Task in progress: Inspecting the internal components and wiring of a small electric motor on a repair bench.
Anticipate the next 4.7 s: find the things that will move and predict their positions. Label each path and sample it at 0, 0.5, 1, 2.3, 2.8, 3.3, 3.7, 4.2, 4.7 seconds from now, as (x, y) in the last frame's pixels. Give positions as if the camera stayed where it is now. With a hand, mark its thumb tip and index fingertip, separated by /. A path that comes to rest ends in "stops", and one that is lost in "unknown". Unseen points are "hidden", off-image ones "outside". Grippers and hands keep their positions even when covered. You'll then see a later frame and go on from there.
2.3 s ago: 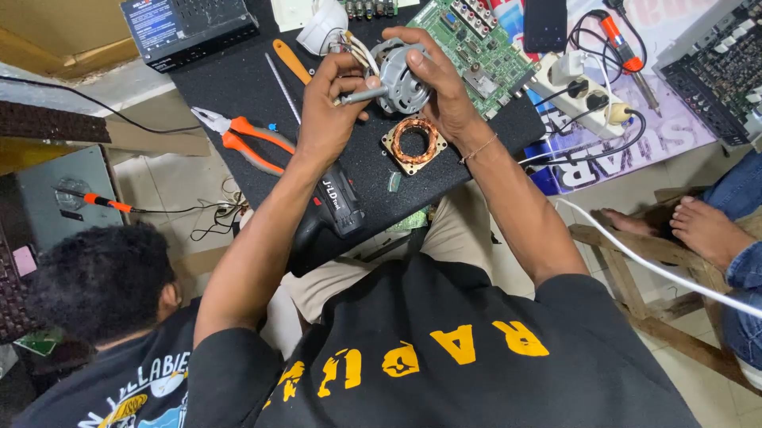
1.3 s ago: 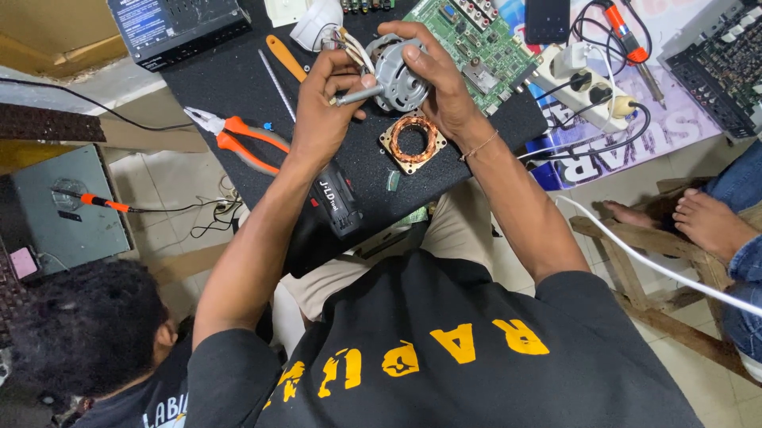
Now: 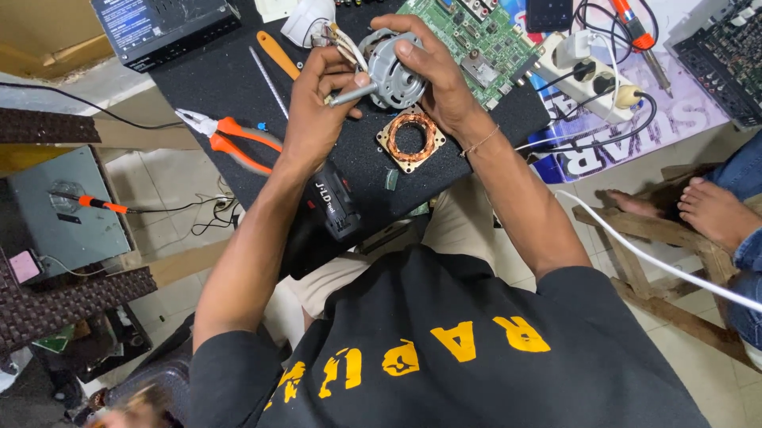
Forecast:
left hand: (368, 80)/(357, 63) (368, 79)/(355, 64) (368, 81)/(354, 67) (368, 81)/(360, 55) (369, 81)/(352, 74) (368, 80)/(363, 77) stops

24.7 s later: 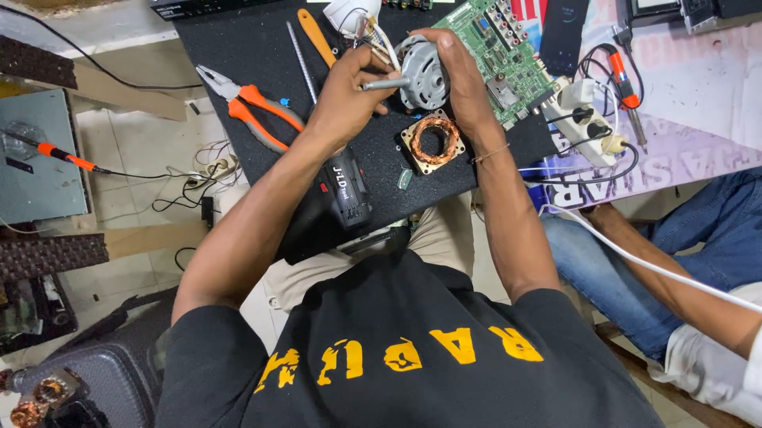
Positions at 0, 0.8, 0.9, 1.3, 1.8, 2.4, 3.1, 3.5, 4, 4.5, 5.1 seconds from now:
small silver electric motor with shaft and wires: (420, 75) (426, 74) (427, 74) (435, 74) (445, 68) (482, 61) (491, 70) (478, 69) (509, 63) (488, 61) (467, 54)
left hand: (397, 83)/(391, 78) (400, 77)/(390, 72) (405, 76)/(394, 71) (406, 76)/(401, 76) (409, 79)/(408, 70) (386, 62)/(388, 59) (423, 104)/(418, 87) (420, 95)/(418, 78) (417, 91)/(408, 93) (431, 67)/(446, 38) (434, 74)/(432, 48)
right hand: (444, 40)/(411, 39) (431, 54)/(414, 40) (437, 55)/(417, 37) (448, 50)/(417, 34) (470, 32)/(420, 36) (519, 27)/(471, 41) (528, 31)/(476, 35) (519, 32)/(459, 28) (535, 52)/(494, 30) (526, 23)/(464, 24) (516, 24)/(459, 16)

